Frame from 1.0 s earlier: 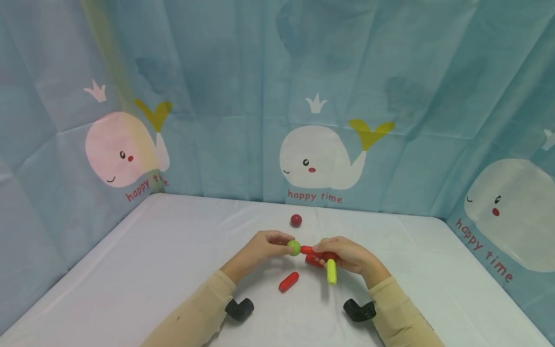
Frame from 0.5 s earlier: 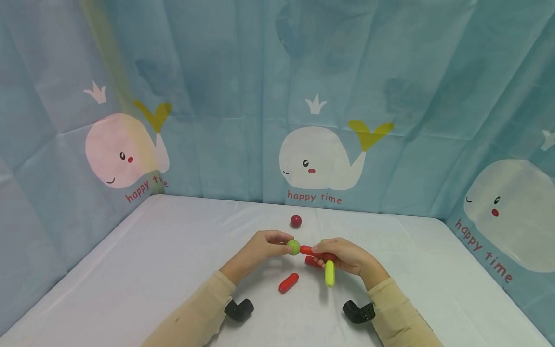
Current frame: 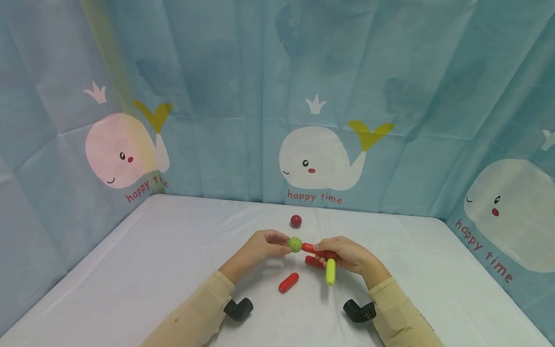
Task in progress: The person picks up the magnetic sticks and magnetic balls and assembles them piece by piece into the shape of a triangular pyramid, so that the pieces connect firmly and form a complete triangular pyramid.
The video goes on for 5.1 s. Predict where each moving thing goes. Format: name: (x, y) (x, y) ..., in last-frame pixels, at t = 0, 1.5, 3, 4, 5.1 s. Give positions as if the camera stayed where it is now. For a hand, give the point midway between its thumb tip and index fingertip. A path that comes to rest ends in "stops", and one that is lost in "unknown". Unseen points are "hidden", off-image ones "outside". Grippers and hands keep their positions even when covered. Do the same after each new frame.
green magnetic ball: (295, 245) (297, 243) (296, 244) (283, 249) (273, 258)
red magnetic stick: (310, 249) (312, 247) (311, 248) (302, 251) (292, 258)
yellow magnetic stick: (330, 271) (331, 271) (331, 272) (319, 271) (310, 276)
red magnetic ball: (330, 255) (331, 254) (331, 255) hidden (310, 259)
red magnetic stick: (289, 281) (288, 281) (290, 260) (279, 267) (272, 277)
left hand: (286, 247) (286, 285) (285, 263) (274, 267) (267, 279)

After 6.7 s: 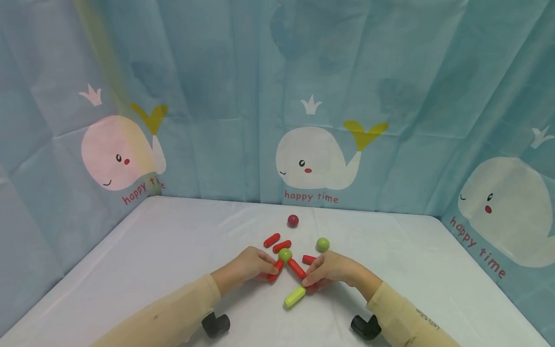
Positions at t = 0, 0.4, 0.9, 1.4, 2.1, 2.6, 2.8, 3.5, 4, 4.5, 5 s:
red magnetic ball: (293, 221) (293, 221) (293, 221) (293, 221) (293, 221) (293, 221) (293, 221) (293, 219) (278, 231) (268, 252) (263, 276)
left hand: (273, 271) (274, 271) (275, 269) (273, 251) (280, 215) (285, 215) (289, 215) (289, 220) (272, 230) (261, 253) (257, 277)

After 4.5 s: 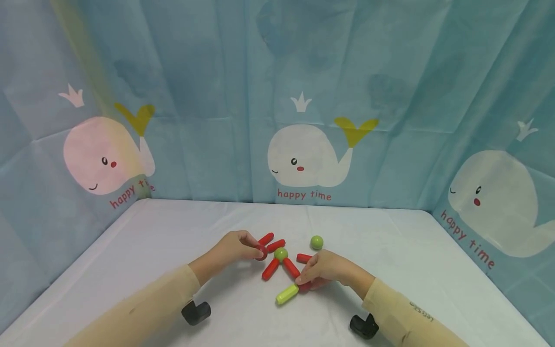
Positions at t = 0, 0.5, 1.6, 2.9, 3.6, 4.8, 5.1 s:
red magnetic ball: (261, 253) (256, 277) (260, 279) (259, 278) (259, 276) stops
left hand: (255, 253) (251, 278) (256, 279) (255, 279) (251, 273) (268, 300) (269, 302)
right hand: (294, 285) (294, 285) (293, 285) (276, 254) (280, 253) (291, 259) (292, 261)

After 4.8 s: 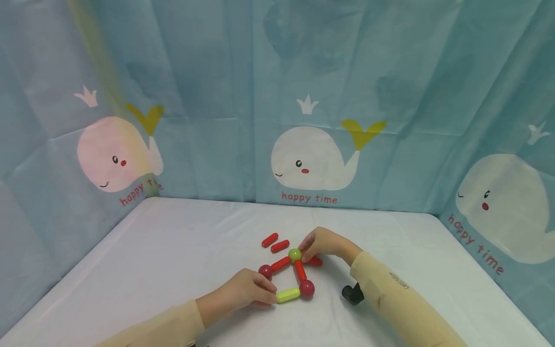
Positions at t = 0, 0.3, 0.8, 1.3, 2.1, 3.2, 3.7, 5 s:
green magnetic ball: (295, 254) (294, 255) (294, 255) (294, 255) (294, 255) (299, 261) (306, 272) (307, 292)
red magnetic stick: (300, 271) (300, 271) (300, 271) (300, 271) (300, 271) (300, 279) (299, 287) (288, 295)
yellow magnetic stick: (288, 295) (288, 295) (287, 296) (288, 296) (287, 295) (281, 297) (276, 291) (271, 278)
red magnetic ball: (307, 288) (306, 289) (306, 289) (306, 289) (306, 289) (300, 299) (292, 307) (268, 299)
red magnetic stick: (280, 264) (279, 264) (279, 264) (279, 264) (279, 264) (283, 266) (287, 270) (295, 274)
red magnetic ball: (265, 272) (265, 272) (265, 272) (265, 272) (265, 272) (267, 271) (269, 268) (287, 261)
red magnetic stick: (314, 261) (312, 261) (314, 263) (316, 262) (328, 262) hidden hidden hidden
left hand: (271, 299) (273, 301) (275, 302) (276, 303) (274, 302) (268, 297) (264, 291) (265, 274)
right hand: (295, 259) (296, 261) (296, 262) (300, 261) (318, 261) (289, 263) (296, 272) (291, 275)

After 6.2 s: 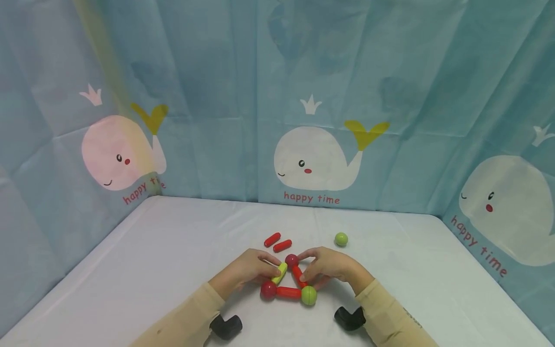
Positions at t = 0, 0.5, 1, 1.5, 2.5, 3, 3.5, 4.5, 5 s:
green magnetic ball: (309, 295) (309, 295) (309, 295) (309, 296) (311, 282) stops
red magnetic stick: (289, 293) (289, 293) (289, 293) (289, 293) (292, 281) stops
red magnetic ball: (269, 290) (269, 290) (269, 290) (269, 291) (273, 280) stops
red magnetic stick: (298, 276) (299, 276) (298, 276) (299, 276) (300, 264) stops
red magnetic ball: (291, 261) (291, 261) (290, 260) (291, 261) (292, 252) stops
left hand: (276, 272) (277, 274) (277, 274) (267, 285) (272, 273) stops
right hand: (293, 273) (293, 273) (293, 272) (298, 284) (303, 275) (315, 254) (325, 256) (326, 265) (321, 264)

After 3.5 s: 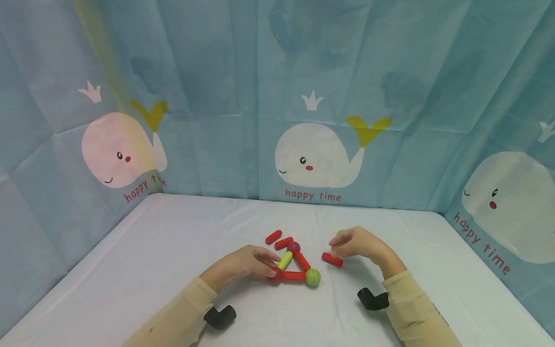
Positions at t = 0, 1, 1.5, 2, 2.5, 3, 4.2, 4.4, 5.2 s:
red magnetic stick: (332, 259) (332, 259) (327, 256) (318, 255) (312, 257) (309, 258) (304, 261) stops
left hand: (273, 271) (273, 271) (273, 271) (273, 270) (273, 271) (274, 271) (274, 271) (274, 271) (273, 242)
right hand: (327, 253) (328, 263) (323, 262) (313, 258) (306, 258) (303, 261) (298, 263) (299, 263) (303, 270)

